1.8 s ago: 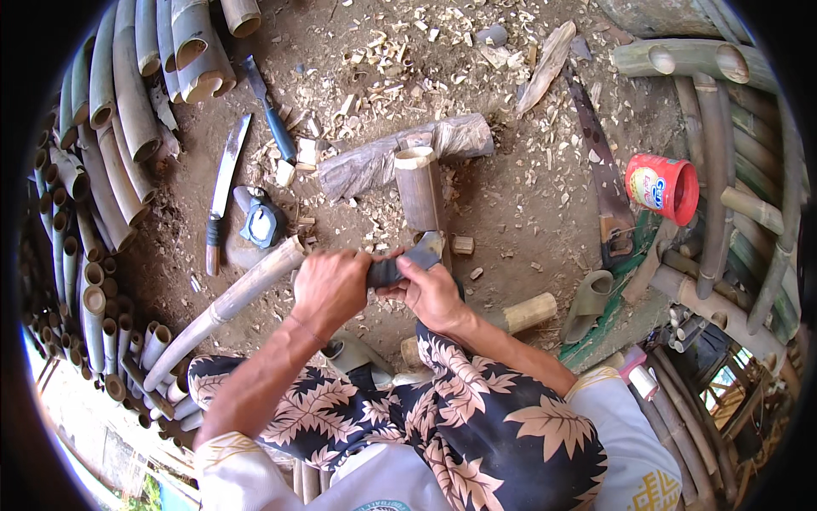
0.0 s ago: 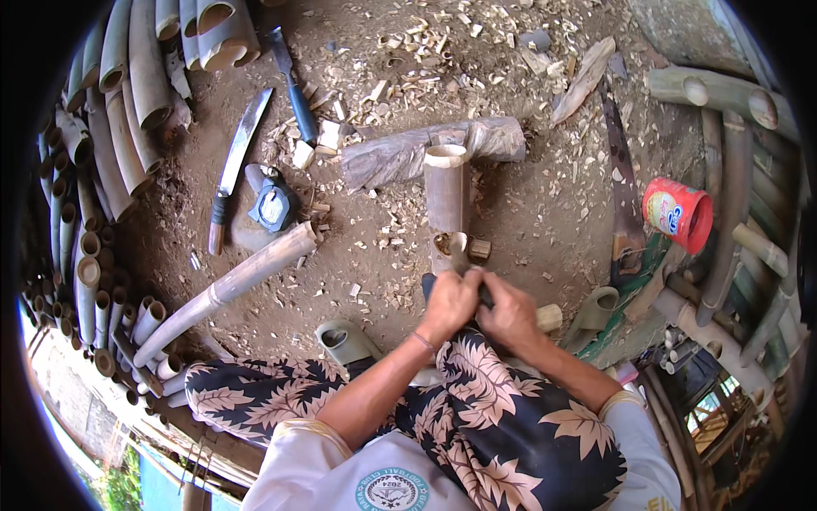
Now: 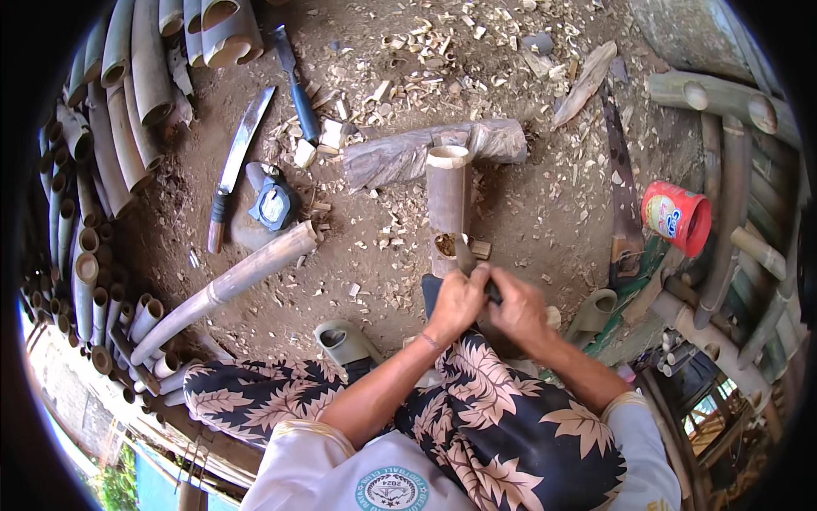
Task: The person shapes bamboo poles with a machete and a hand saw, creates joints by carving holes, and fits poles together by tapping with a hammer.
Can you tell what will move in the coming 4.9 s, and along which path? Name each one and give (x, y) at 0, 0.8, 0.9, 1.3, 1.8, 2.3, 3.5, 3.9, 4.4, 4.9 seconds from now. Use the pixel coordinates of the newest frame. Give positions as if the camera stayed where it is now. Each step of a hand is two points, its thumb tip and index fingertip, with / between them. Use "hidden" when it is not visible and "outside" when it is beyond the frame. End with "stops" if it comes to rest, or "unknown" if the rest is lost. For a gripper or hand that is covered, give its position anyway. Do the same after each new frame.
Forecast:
curved carving knife with dark handle: (488, 287) (517, 277) (544, 293) (524, 345) (519, 297) (538, 274) (483, 310) (475, 326) (461, 312) (504, 294)
short bamboo section with carved hole: (448, 211) (448, 211) (448, 211) (448, 211) (450, 198) (447, 197) (446, 192) stops
left hand: (478, 260)/(475, 292) (512, 350)/(500, 302) (520, 349)/(508, 302) (518, 354)/(509, 310) (466, 260)/(434, 230) (464, 257)/(440, 227) (472, 247)/(445, 230) (454, 266)/(443, 231) (453, 256)/(448, 233) (456, 252)/(437, 232)
right hand: (485, 294)/(484, 268) (515, 270)/(508, 280) (559, 264)/(526, 272) (527, 310)/(531, 287) (486, 265)/(495, 245) (528, 234)/(534, 231) (471, 324)/(468, 317) (465, 339)/(459, 332) (455, 328)/(450, 321) (487, 244)/(491, 243)

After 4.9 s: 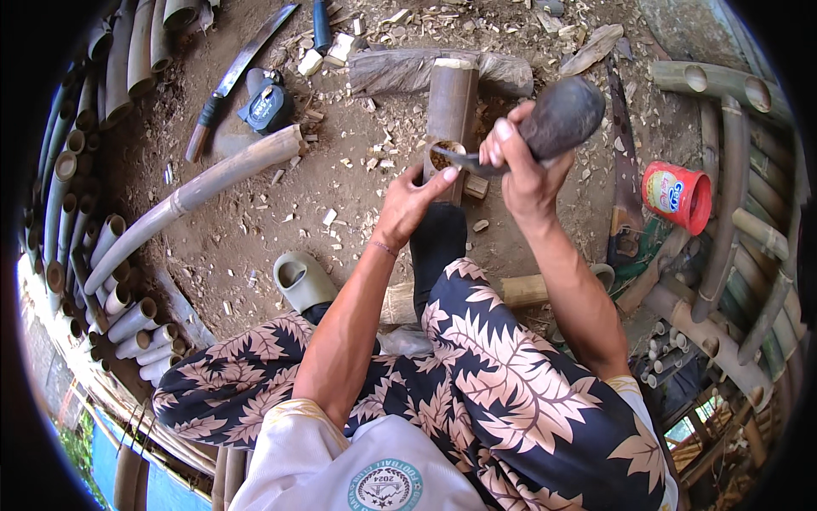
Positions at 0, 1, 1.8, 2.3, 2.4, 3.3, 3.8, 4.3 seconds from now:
curved carving knife with dark handle: (523, 141) (585, 100) (587, 206) (587, 206) (587, 206) (545, 136) (646, 194) (566, 218)
short bamboo section with carved hole: (448, 130) (470, 122) (493, 62) (473, 100) (469, 104) (444, 117) (446, 127) (453, 119)
long bamboo pole with crosspiece: (176, 204) (164, 209) (164, 231) (193, 216) (198, 215) (220, 194) stops
left hand: (452, 172)/(431, 167) (269, 155)/(256, 127) (278, 179)/(274, 145) (316, 167)/(311, 139) (319, 169)/(315, 137) (460, 173)/(428, 147) (458, 188)/(438, 161) (467, 211)/(425, 174)
right hand: (494, 135)/(499, 136) (580, 131)/(608, 113) (459, 121)/(517, 71) (439, 167)/(507, 95) (442, 171)/(507, 99) (521, 139)/(548, 98) (630, 206)/(647, 169) (555, 246)/(559, 199)

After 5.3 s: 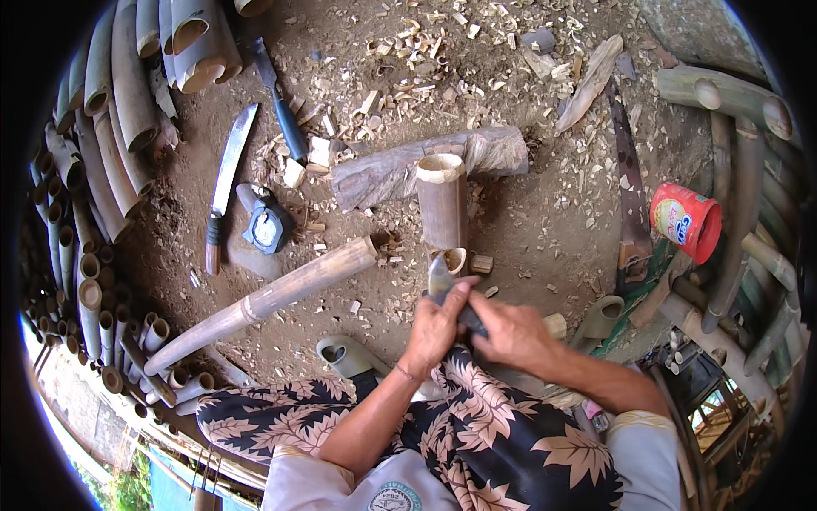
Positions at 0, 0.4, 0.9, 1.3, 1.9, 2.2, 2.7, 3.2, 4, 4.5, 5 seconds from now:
curved carving knife with dark handle: (471, 316) (475, 314) (461, 318) (501, 285) (500, 288) (506, 273) (491, 292) (404, 303) (414, 247) (416, 322) (411, 318)
left hand: (464, 282)/(474, 287) (471, 287)/(487, 287) (459, 282)/(457, 292) (467, 266)/(489, 260) (489, 268)/(498, 293) (451, 265)/(474, 256) (496, 360)/(482, 304) (387, 331)/(374, 313) (440, 276)/(427, 288) (384, 344)/(386, 323) (373, 327)/(380, 313)
right hand: (477, 330)/(475, 294) (488, 332)/(488, 301) (459, 329)/(463, 291) (496, 296)/(492, 268) (503, 301)/(506, 284) (484, 287)/(483, 273) (482, 296)/(487, 292) (403, 284)/(395, 297) (468, 257)/(446, 251) (432, 304)/(420, 307) (429, 297)/(411, 301)

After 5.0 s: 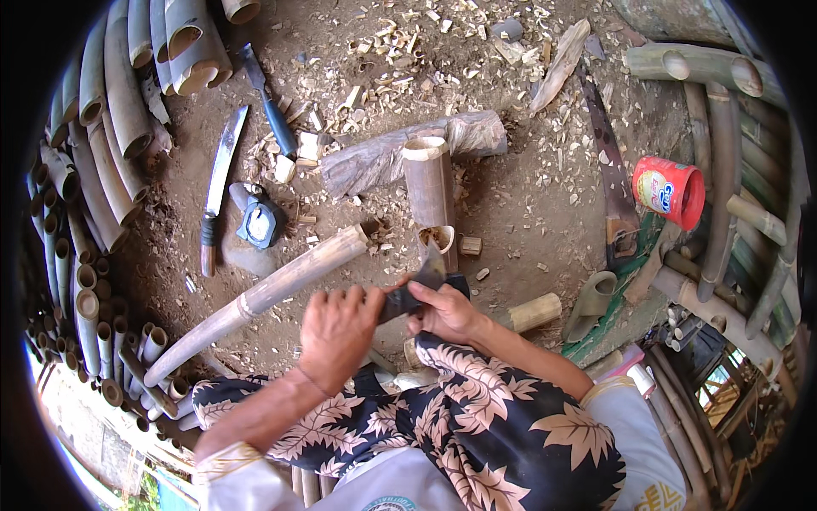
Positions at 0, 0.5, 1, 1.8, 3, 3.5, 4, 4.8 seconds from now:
curved carving knife with dark handle: (402, 298) (440, 308) (443, 308) (377, 232) (419, 296) (380, 204) (485, 286) (487, 263)
left hand: (367, 314)/(372, 299) (401, 321)/(403, 309) (439, 341)/(429, 315) (408, 253)/(402, 249) (424, 316)/(414, 308) (394, 243)/(384, 244) (482, 293)/(463, 281) (472, 243)/(482, 260)
right hand: (419, 279)/(402, 285) (446, 290)/(435, 293) (440, 281)/(440, 285) (453, 238)/(427, 237) (412, 280)/(414, 284) (455, 231)/(430, 245) (479, 301)/(479, 270) (490, 275)/(490, 260)

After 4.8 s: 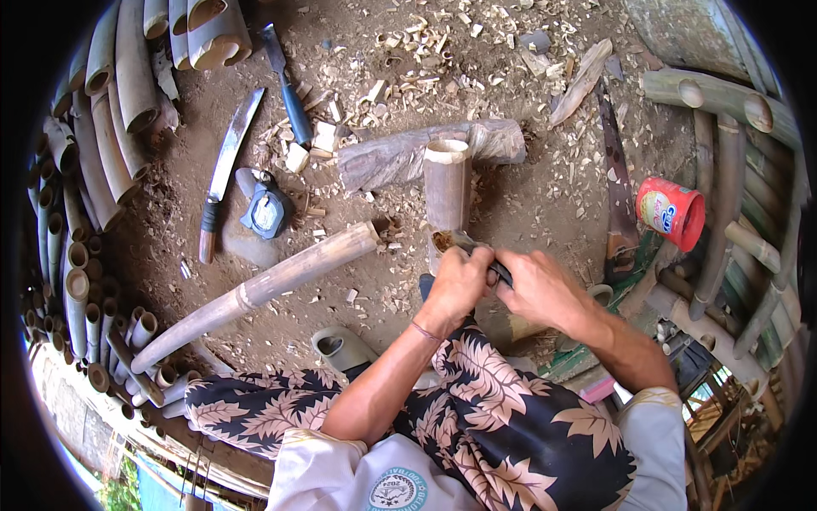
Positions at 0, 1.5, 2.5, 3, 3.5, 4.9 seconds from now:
curved carving knife with dark handle: (499, 271) (488, 287) (476, 290) (489, 207) (563, 216) (570, 236)
short bamboo section with carved hole: (447, 206) (447, 206) (447, 206) (447, 206) (447, 206) (413, 275)
long bamboo pole with crosspiece: (245, 296) (245, 296) (245, 296) (245, 296) (241, 302) (220, 376)
left hand: (486, 249)/(493, 267) (474, 259)/(492, 262) (467, 257)/(467, 284) (430, 233)/(459, 249) (297, 268)/(296, 240) (285, 320)/(273, 299)
right hand: (502, 283)/(502, 268) (497, 301)/(490, 268) (476, 298)/(474, 263) (464, 242)/(472, 238) (555, 221)/(573, 201) (410, 312)/(419, 250)

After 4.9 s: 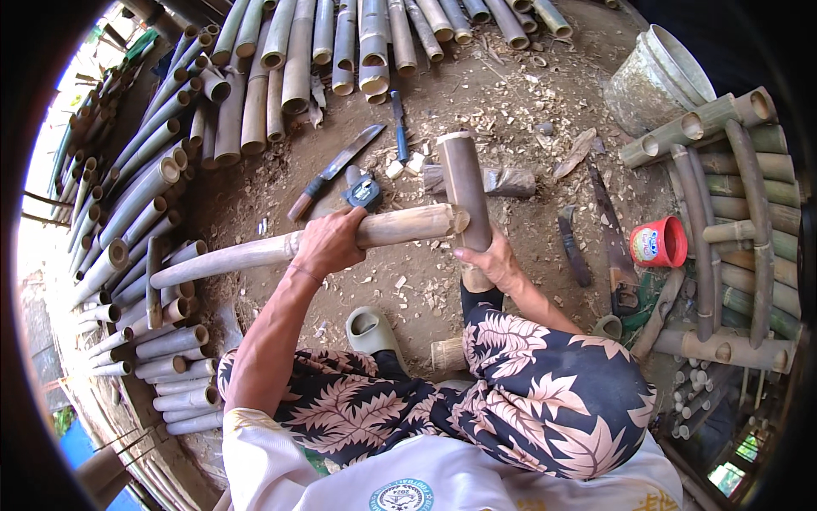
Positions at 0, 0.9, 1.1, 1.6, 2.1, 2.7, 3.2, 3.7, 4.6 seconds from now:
short bamboo section with carved hole: (467, 207) (459, 221) (453, 223) (458, 226) (474, 235) (475, 217) (487, 195) stops
long bamboo pole with crosspiece: (291, 245) (298, 249) (293, 250) (299, 256) (311, 259) (315, 244) (326, 232) (331, 224) (334, 226)
left hand: (358, 247)/(358, 224) (361, 254)/(363, 232) (356, 256)/(358, 236) (362, 262)/(364, 241) (375, 267)/(377, 246) (380, 251)/(387, 225) (396, 234)/(400, 209) (396, 228)/(401, 205) (396, 227)/(401, 204)
right hand: (458, 250)/(467, 222) (446, 270)/(472, 232) (440, 273)/(468, 236) (443, 276)/(469, 241) (482, 194)/(466, 180) (463, 257)/(487, 208) (480, 230)/(494, 188) (475, 224)/(494, 189) (473, 234)/(489, 199)

